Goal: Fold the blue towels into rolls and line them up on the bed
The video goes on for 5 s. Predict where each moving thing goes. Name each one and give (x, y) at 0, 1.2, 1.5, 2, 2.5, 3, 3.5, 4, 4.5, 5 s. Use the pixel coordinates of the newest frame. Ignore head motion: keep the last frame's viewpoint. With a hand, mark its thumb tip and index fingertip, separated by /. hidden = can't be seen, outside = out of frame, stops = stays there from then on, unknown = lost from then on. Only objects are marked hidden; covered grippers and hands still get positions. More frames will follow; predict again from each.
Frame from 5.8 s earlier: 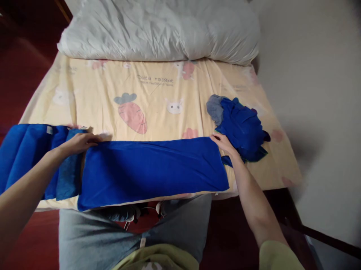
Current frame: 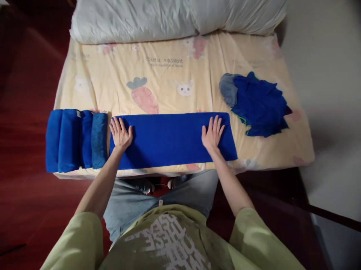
blue towel: (170, 140) (174, 142) (177, 141) (177, 140) (176, 139) (176, 138) (175, 138) (175, 144) (177, 101) (181, 120)
left hand: (132, 127)/(119, 119) (154, 167)/(157, 165) (169, 125)/(171, 123) (176, 116)/(175, 115) (179, 116)/(181, 113) (177, 115)/(180, 115) (178, 111)/(181, 110) (174, 87)/(174, 85) unknown
right hand: (204, 127)/(212, 118) (174, 173)/(173, 164) (172, 173)/(176, 164) (174, 167)/(177, 160) (175, 163)/(176, 157) (176, 163)/(175, 159) (176, 163)/(176, 161) (207, 168)/(208, 160) outside/(342, 51) unknown

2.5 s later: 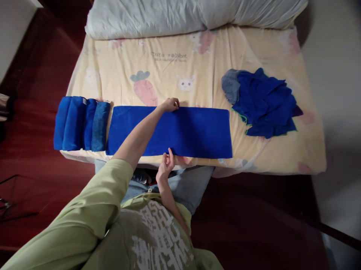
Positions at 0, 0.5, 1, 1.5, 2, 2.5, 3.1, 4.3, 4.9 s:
blue towel: (171, 132) (170, 131) (169, 131) (163, 133) (140, 79) (123, 86) (153, 90) (151, 104) (77, 220)
left hand: (176, 109)/(178, 107) (174, 109)/(177, 109) (175, 104)/(178, 104) (164, 77)/(166, 75) outside unknown
right hand: (166, 153)/(169, 149) (167, 153)/(168, 151) (167, 154)/(169, 153) (189, 157)/(194, 152) (288, 26)/(285, 26) unknown

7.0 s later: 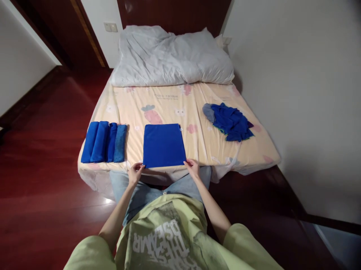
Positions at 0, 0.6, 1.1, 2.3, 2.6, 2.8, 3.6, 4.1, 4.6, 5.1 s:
blue towel: (164, 146) (164, 146) (165, 148) (165, 140) stops
left hand: (144, 165)/(142, 164) (142, 165)/(142, 166) (142, 168)/(142, 169) (153, 120)/(151, 121) (162, 123)/(160, 121) (165, 129)/(162, 124) (160, 128)/(158, 122) (165, 148)/(163, 140) (155, 154)/(153, 146) (149, 160)/(151, 154)
right hand: (184, 161)/(185, 161) (185, 163)/(187, 164) (187, 163)/(187, 163) (181, 119)/(181, 122) (170, 122)/(172, 118) (164, 129)/(167, 124) (170, 126)/(173, 121) (169, 145)/(171, 138) (178, 151)/(181, 143) (184, 161)/(180, 154)

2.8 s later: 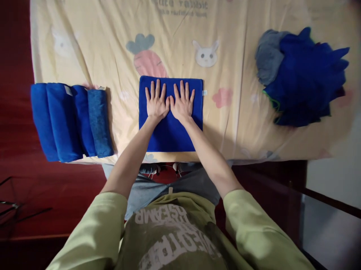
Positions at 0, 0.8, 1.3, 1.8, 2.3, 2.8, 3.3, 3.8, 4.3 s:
blue towel: (171, 115) (172, 111) (172, 113) (171, 118) (172, 117) (171, 115) (170, 120) stops
left hand: (172, 98)/(167, 84) (163, 95)/(157, 79) (171, 135)/(168, 120) (156, 144)/(151, 129) (147, 152)/(150, 140) (142, 149)/(147, 142) (141, 148)/(145, 144) (139, 145)/(141, 143) (138, 139)/(139, 140)
right hand: (170, 96)/(175, 84) (181, 91)/(187, 78) (178, 129)/(181, 115) (191, 138)/(197, 125) (198, 153)/(194, 142) (199, 149)/(195, 141) (203, 150)/(195, 143) (199, 144)/(204, 149) (202, 142)/(202, 145)

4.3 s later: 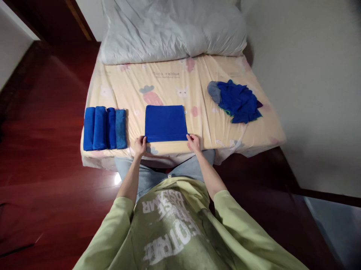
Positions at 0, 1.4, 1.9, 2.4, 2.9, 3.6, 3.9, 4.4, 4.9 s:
left hand: (145, 137)/(146, 139) (145, 138)/(145, 137) (145, 137)/(145, 137) (146, 139)/(146, 137) (145, 141)/(148, 139) (147, 143)/(149, 136) (144, 145)/(148, 140) (144, 144)/(144, 142) (143, 142)/(142, 142)
right hand: (187, 134)/(189, 139) (187, 134)/(187, 137) (186, 133)/(186, 137) (186, 135)/(186, 135) (187, 139)/(183, 136) (187, 140)/(183, 135) (188, 142)/(183, 138) (188, 146)/(182, 142) (187, 141)/(186, 141)

